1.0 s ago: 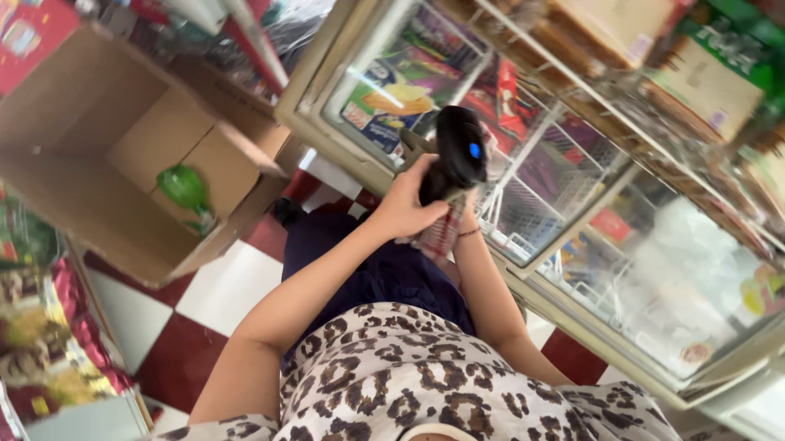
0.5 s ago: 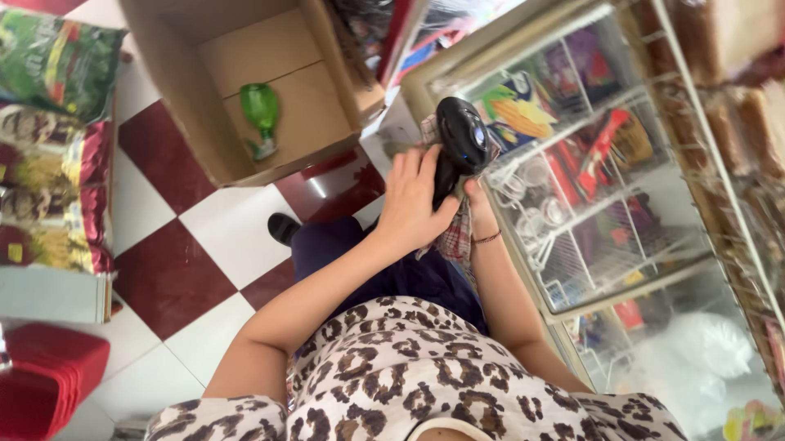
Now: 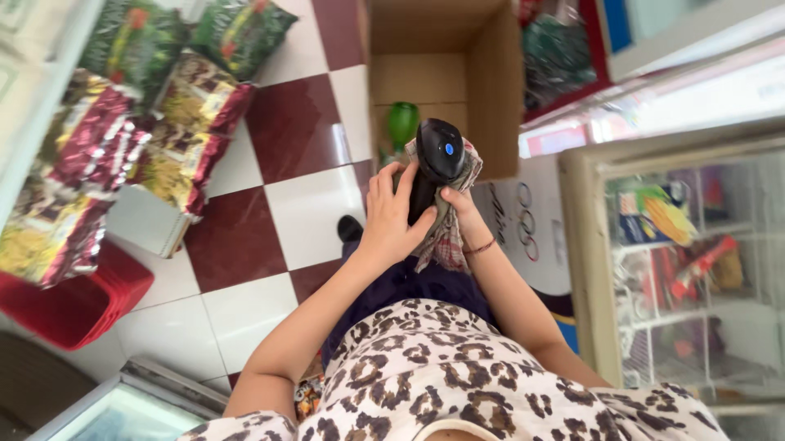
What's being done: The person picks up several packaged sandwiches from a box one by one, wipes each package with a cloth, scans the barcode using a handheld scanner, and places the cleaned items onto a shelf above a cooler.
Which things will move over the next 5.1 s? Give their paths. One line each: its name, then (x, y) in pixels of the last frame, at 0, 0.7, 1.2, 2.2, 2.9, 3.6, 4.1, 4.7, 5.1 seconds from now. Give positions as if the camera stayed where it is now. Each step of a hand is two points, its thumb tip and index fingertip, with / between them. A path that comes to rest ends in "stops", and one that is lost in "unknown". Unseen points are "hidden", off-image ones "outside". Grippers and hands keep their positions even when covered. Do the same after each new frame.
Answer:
black handheld barcode scanner: (437, 159) (475, 176) (504, 144) (480, 120) outside outside outside hidden hidden
red and white checkered cloth: (446, 233) (473, 243) (491, 218) (472, 194) (378, 42) outside outside outside outside
left hand: (432, 211)/(413, 161) (465, 224)/(451, 179) (489, 193)/(479, 144) (461, 169)/(453, 123) outside outside outside (470, 17)/(491, 4) (453, 114)/(476, 114)
right hand: (444, 190)/(432, 167) (477, 202)/(460, 185) (503, 175)/(481, 162) (481, 150)/(457, 137) outside outside outside (497, 6)/outside (466, 128)/(475, 125)

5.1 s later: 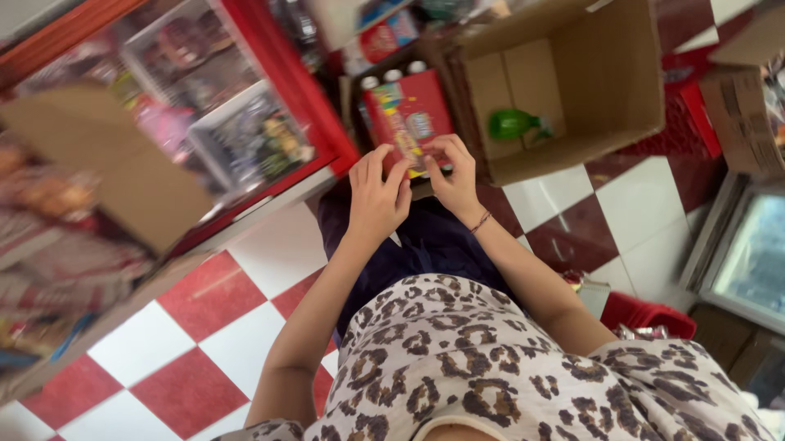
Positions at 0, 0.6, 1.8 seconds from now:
green spray bottle: (514, 124) (514, 124) (523, 97)
left hand: (405, 184)/(407, 160) (455, 167)/(463, 149) (481, 148)/(479, 101)
right hand: (428, 158)/(427, 148) (510, 162)/(524, 148) (507, 170)/(532, 154)

